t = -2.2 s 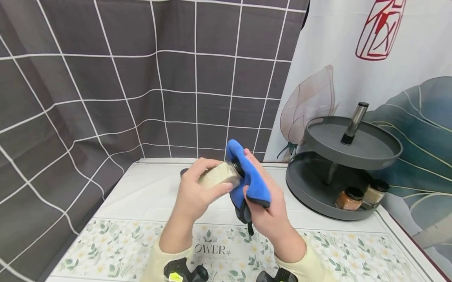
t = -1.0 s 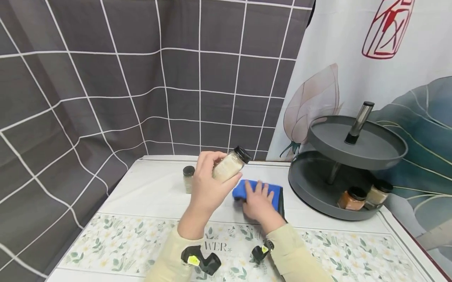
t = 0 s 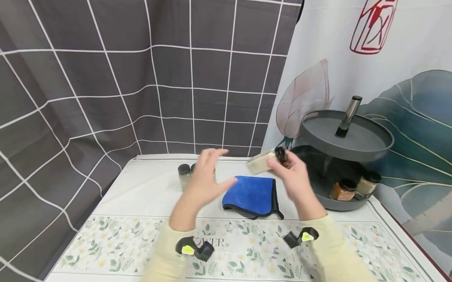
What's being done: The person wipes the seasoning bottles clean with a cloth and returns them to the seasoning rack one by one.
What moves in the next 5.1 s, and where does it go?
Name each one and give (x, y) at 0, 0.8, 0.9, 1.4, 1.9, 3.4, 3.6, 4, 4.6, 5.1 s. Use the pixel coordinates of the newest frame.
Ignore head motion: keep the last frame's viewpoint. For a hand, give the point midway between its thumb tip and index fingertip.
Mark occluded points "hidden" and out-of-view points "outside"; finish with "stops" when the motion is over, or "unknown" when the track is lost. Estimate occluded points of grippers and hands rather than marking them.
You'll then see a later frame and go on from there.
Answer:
blue cleaning cloth: (251, 196) (251, 196) (251, 196) (251, 196) (251, 196) (257, 191) (253, 200) (243, 200) stops
jar of cream-white seasoning: (266, 161) (306, 175) (307, 175) (321, 184) (334, 189) stops
jar of olive-brown seasoning: (184, 177) (184, 177) (184, 177) (184, 177) (184, 177) (229, 198) (230, 198) (226, 195) (222, 193) (225, 196)
left hand: (232, 164) (160, 170) (158, 172) (158, 174) (169, 173) (233, 198) (234, 199) (230, 194) (228, 193) (232, 198)
right hand: (272, 158) (310, 171) (310, 171) (322, 180) (338, 178) (262, 192) (258, 197) (246, 200) (243, 204) (244, 204)

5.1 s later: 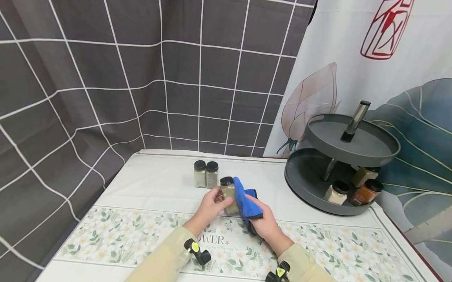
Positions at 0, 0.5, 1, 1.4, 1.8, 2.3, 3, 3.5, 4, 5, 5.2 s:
blue cleaning cloth: (247, 202) (246, 202) (245, 199) (246, 199) (245, 199) (264, 188) (257, 191) (251, 193) (250, 193) stops
right hand: (246, 203) (246, 204) (247, 198) (247, 199) (247, 199) (272, 189) (263, 192) (254, 194) (253, 195) stops

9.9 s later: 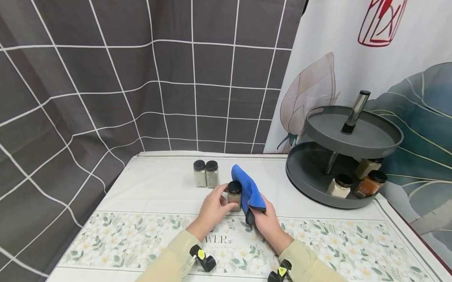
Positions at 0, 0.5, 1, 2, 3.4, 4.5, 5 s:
blue cleaning cloth: (249, 192) (249, 193) (244, 193) (254, 173) (280, 154) (255, 177) (255, 176)
jar of olive-brown seasoning: (234, 195) (234, 194) (226, 189) (218, 157) (222, 161) (228, 177) (225, 171)
left hand: (237, 194) (237, 196) (228, 186) (218, 152) (229, 161) (240, 178) (236, 173)
right hand: (251, 195) (250, 197) (246, 199) (256, 167) (284, 151) (254, 176) (255, 172)

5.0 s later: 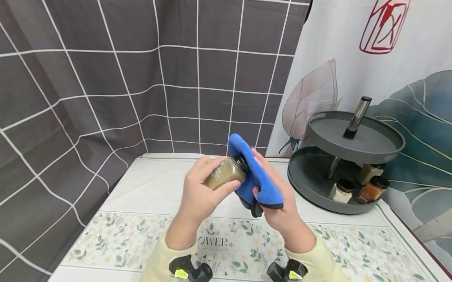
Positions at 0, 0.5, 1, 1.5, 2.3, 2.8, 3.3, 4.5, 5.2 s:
blue cleaning cloth: (256, 177) (256, 181) (256, 178) (260, 184) (251, 202) (251, 208) stops
jar of olive-brown seasoning: (227, 172) (231, 179) (226, 173) (233, 182) (222, 166) (229, 165) (246, 174) (308, 175) (328, 187)
left hand: (237, 174) (242, 179) (239, 174) (243, 180) (223, 157) (235, 167) (247, 176) (171, 187) (170, 183)
right hand: (256, 174) (254, 178) (254, 175) (255, 172) (231, 210) (246, 178) (251, 173) (314, 175) (337, 186)

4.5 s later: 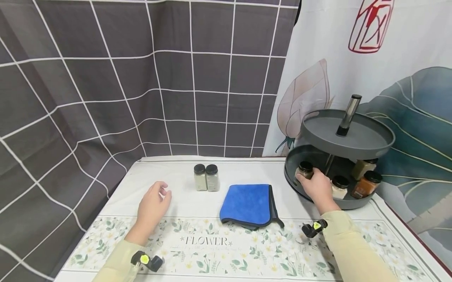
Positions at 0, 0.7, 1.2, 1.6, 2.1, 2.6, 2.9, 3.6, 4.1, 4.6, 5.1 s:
blue cleaning cloth: (249, 205) (249, 205) (249, 205) (245, 204) (250, 198) (247, 196) (243, 197) (245, 196) (247, 191) stops
jar of olive-brown seasoning: (304, 172) (324, 184) (331, 186) stops
jar of pale green seasoning: (200, 177) (200, 177) (200, 177) (201, 177) (206, 195) (229, 195) (224, 193) (230, 196) stops
left hand: (170, 189) (169, 185) (186, 174) (200, 176) (208, 192) (231, 193) (229, 193) (233, 197) stops
right hand: (310, 173) (332, 183) (335, 178) (246, 206) (246, 200) (252, 195) (245, 202) (248, 196) stops

